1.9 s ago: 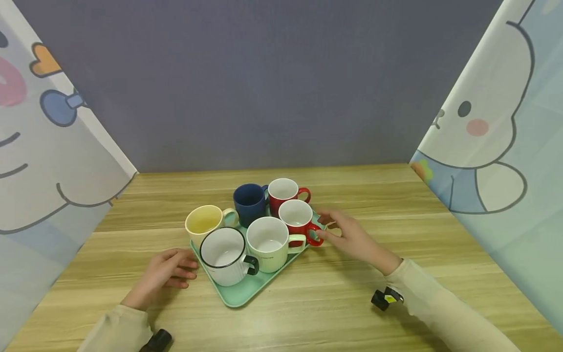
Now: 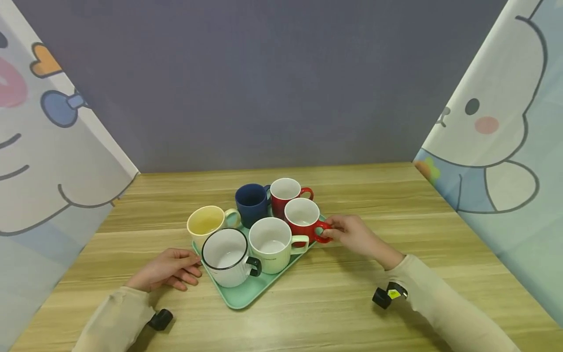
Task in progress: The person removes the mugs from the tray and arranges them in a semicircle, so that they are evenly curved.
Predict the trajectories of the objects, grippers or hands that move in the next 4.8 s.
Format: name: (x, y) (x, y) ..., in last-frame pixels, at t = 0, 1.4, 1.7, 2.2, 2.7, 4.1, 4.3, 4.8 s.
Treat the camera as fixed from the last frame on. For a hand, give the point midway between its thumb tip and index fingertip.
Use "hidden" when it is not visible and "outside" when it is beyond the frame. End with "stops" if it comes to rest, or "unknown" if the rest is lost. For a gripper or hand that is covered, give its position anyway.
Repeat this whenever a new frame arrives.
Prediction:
red mug with white interior: (302, 219) (331, 200) (334, 197) (337, 197) (339, 199) stops
right hand: (324, 237) (354, 212) (357, 209) (361, 208) (362, 209) (369, 201) (370, 196) (352, 206)

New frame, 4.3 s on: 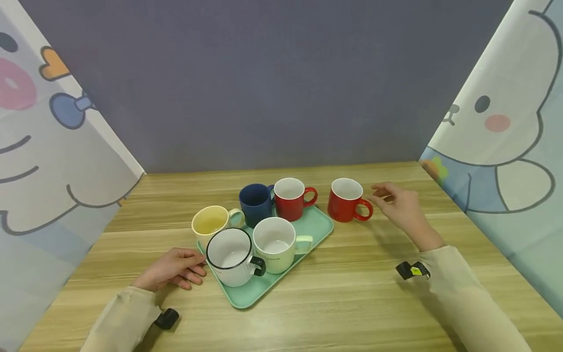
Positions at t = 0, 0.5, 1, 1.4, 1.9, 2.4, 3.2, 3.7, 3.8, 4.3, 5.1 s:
pale green mug: (274, 245) (274, 245) (274, 245) (274, 245) (274, 245) (274, 245) (275, 245) (278, 243) (279, 242) (292, 226) (318, 190)
right hand: (375, 196) (356, 206) (329, 224) (311, 239) (304, 248) (303, 248) (305, 248) (309, 243) (310, 241) (326, 225) (351, 193)

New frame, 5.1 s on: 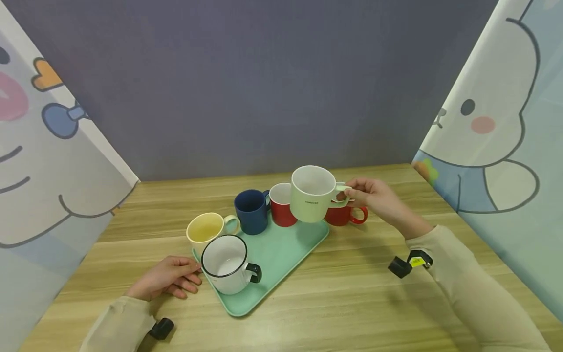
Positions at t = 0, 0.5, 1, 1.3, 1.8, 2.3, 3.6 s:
pale green mug: (312, 194) (322, 175) (331, 164) (336, 160) (345, 157) (351, 162) (350, 180)
right hand: (345, 196) (354, 177) (361, 166) (366, 164) (373, 163) (376, 171) (373, 190)

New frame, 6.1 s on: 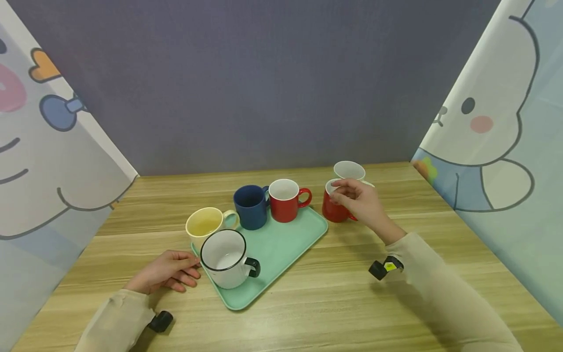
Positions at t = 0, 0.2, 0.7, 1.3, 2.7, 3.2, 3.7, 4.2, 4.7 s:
white mug with black rim and handle: (225, 258) (225, 258) (225, 258) (225, 258) (225, 258) (226, 259) (232, 259) (248, 252) hidden
right hand: (333, 193) (320, 203) (287, 234) (253, 262) (247, 277) (251, 271) (259, 257) (275, 247) unknown

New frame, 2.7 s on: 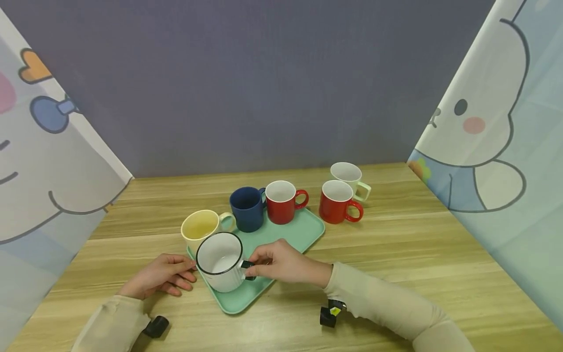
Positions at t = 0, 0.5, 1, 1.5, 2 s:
white mug with black rim and handle: (222, 261) (222, 262) (229, 262) (245, 255) hidden
right hand: (244, 280) (248, 274) (256, 260) (272, 249) unknown

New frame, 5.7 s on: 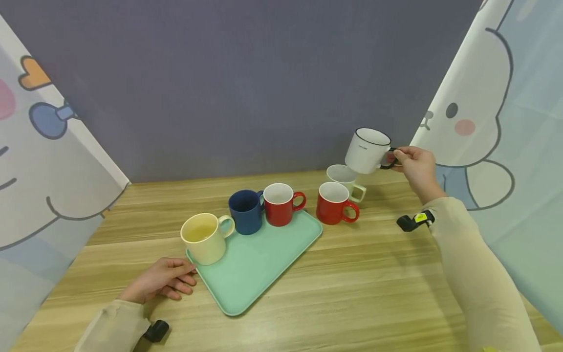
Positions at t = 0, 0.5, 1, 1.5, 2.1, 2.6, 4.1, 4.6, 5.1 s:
white mug with black rim and handle: (367, 151) (377, 152) (375, 168) (368, 178) stops
right hand: (398, 150) (406, 152) (402, 168) (395, 178) (393, 182) (393, 187) (386, 167) (329, 173) (297, 188)

